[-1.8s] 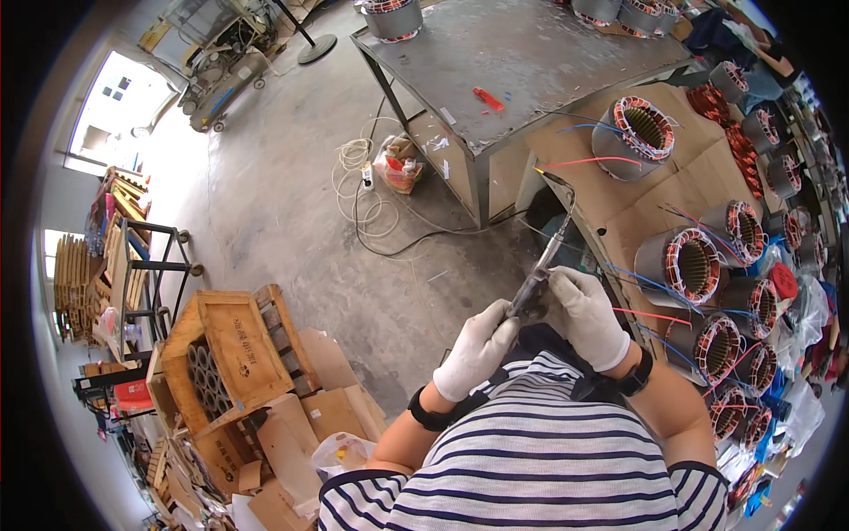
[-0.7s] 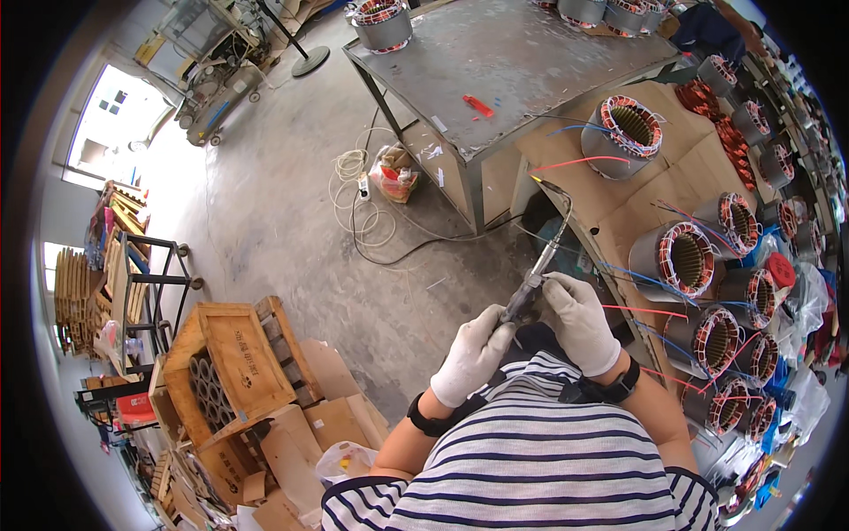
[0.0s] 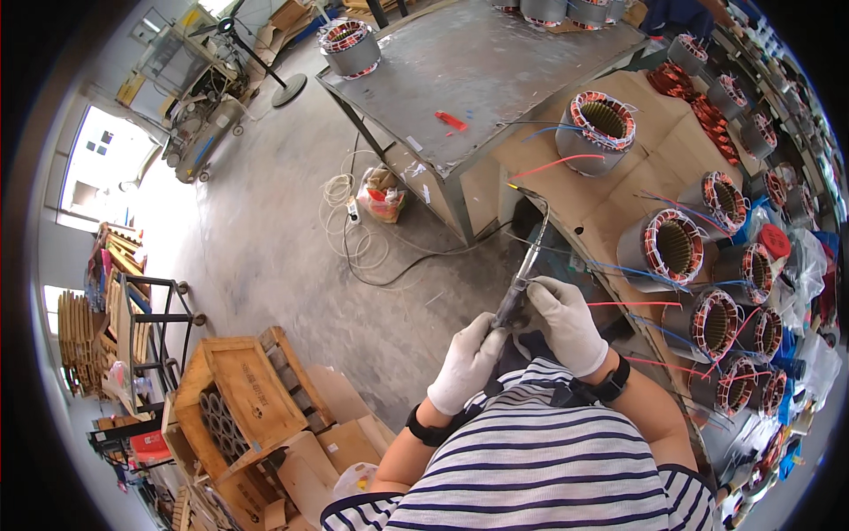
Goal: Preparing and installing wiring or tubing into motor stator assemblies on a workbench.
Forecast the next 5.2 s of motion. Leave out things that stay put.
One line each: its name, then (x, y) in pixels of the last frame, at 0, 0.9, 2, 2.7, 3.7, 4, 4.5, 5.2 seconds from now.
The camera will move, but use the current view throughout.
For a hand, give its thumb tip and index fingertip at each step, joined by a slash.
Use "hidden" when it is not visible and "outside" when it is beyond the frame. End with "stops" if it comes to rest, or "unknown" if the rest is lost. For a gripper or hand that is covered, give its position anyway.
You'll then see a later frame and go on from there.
gas brazing torch with hose: (525, 268) (548, 274) (712, 361) (766, 408) (769, 380) (768, 370) (788, 367) (770, 373)
left hand: (500, 330)/(503, 340) (520, 329)/(526, 336) (597, 377)/(594, 386) (641, 408)/(642, 398) (731, 408)/(733, 405) (732, 407)/(734, 406) (742, 412)/(746, 408) (726, 403)/(728, 401)
right hand: (530, 285)/(516, 296) (559, 286)/(538, 293) (726, 378)/(720, 369) (774, 414)/(768, 412) (770, 380)/(763, 380) (770, 372)/(763, 373) (791, 367)/(783, 366) (770, 376)/(763, 378)

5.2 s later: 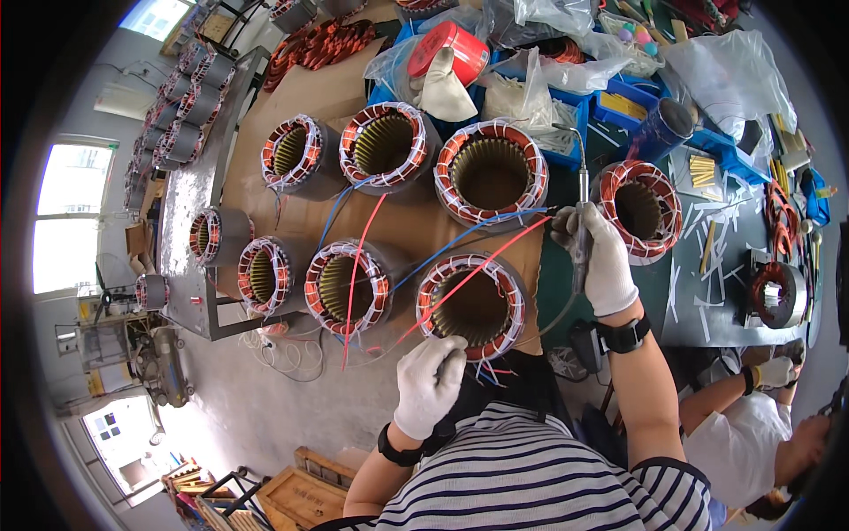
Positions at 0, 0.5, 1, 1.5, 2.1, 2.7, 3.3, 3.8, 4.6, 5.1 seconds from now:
gas brazing torch with hose: (584, 202) (581, 199) (563, 191) (563, 190) (563, 191) (574, 196) (568, 194) (568, 192) (561, 189) (561, 188)
left hand: (459, 350)/(461, 345) (460, 343)/(464, 336) (449, 336)/(454, 328) stops
right hand: (590, 205)/(572, 224) (587, 202)/(569, 219) (569, 195)/(555, 213) (567, 194)/(552, 211) (567, 194)/(554, 207) (584, 194)/(555, 205) (586, 193)/(551, 205) (586, 191)/(551, 205) (568, 190)/(549, 200) (566, 191)/(548, 200)

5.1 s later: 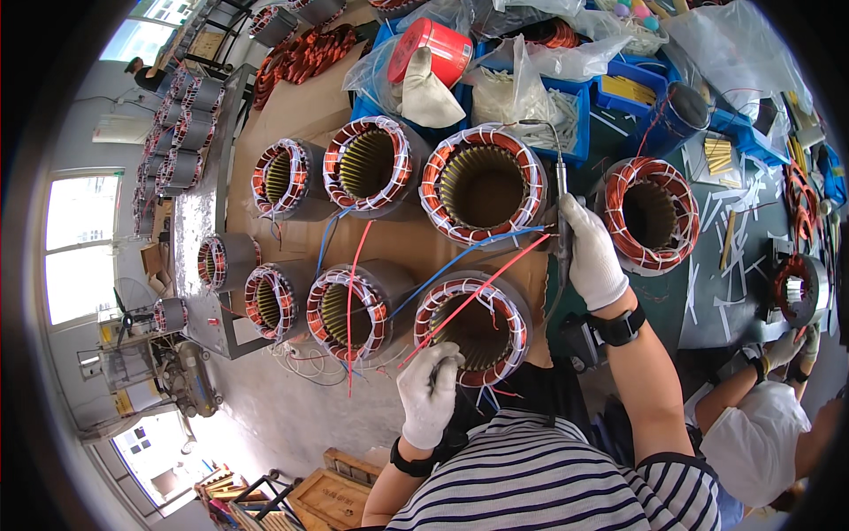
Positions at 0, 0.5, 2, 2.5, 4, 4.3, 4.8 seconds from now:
gas brazing torch with hose: (562, 195) (563, 195) (560, 195) (559, 197) (558, 198) (589, 234) (528, 356)
right hand: (569, 198)/(550, 209) (570, 194)/(557, 214) (567, 195)/(550, 213) (565, 199)/(550, 229) (567, 199)/(549, 228) (591, 237)/(573, 256) (514, 382)/(513, 378)

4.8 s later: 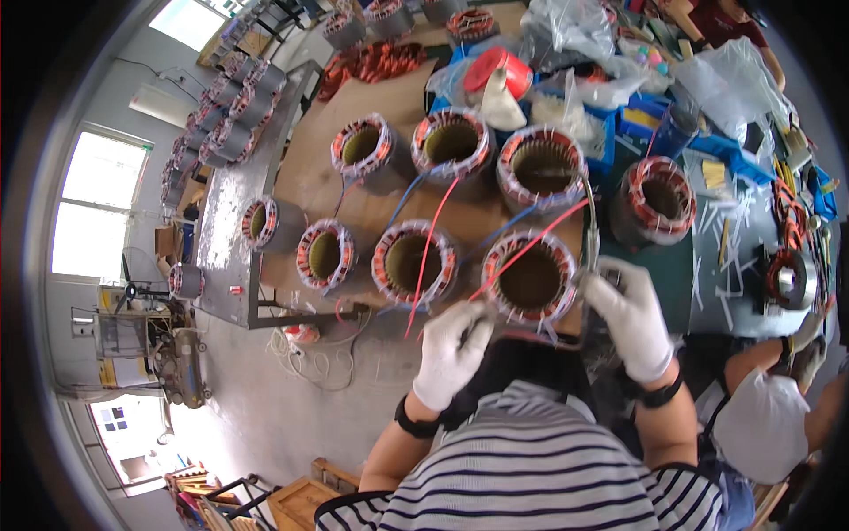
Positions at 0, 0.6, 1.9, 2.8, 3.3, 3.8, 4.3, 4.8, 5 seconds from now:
gas brazing torch with hose: (592, 259) (578, 284) (500, 324) (488, 323) (474, 321) (433, 337) (434, 335) (439, 332) (449, 324)
left hand: (485, 320)/(487, 314) (501, 368)/(506, 342) (484, 376)/(493, 366) (478, 375)/(487, 368) (469, 375)/(474, 366) (439, 384)/(451, 375) (439, 385)/(453, 378) (444, 381)/(458, 374) (452, 375)/(466, 368)
right hand: (583, 279)/(578, 286) (557, 315)/(538, 309) (506, 339)/(493, 340) (496, 336)/(490, 340) (477, 338)/(474, 344) (437, 345)/(438, 357) (439, 346)/(441, 357) (443, 346)/(444, 349) (455, 338)/(454, 344)

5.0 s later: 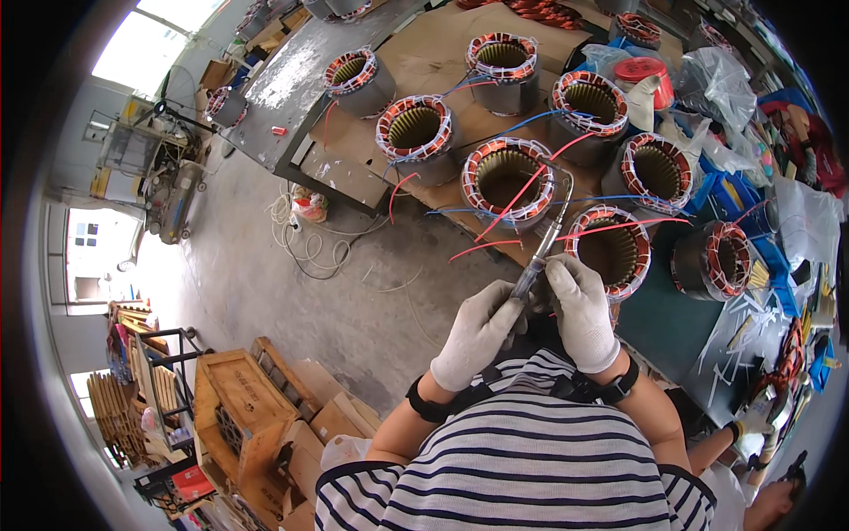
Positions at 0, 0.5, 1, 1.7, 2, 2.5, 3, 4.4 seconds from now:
gas brazing torch with hose: (543, 250) (588, 248) (602, 248) (608, 246) (622, 247) (702, 258) (693, 247) (690, 226)
left hand: (515, 301)/(526, 302) (554, 292)/(561, 298) (570, 288)/(572, 300) (573, 286)/(576, 294) (588, 283)/(589, 291) (589, 348)/(600, 331) (573, 296)/(576, 292) (577, 274)/(579, 271)
right hand: (552, 263)/(535, 271) (600, 261)/(575, 264) (614, 262)/(588, 263) (611, 255)/(589, 255) (635, 257)/(608, 252) (712, 258)/(695, 258) (695, 250)/(682, 251) (695, 230)/(678, 232)

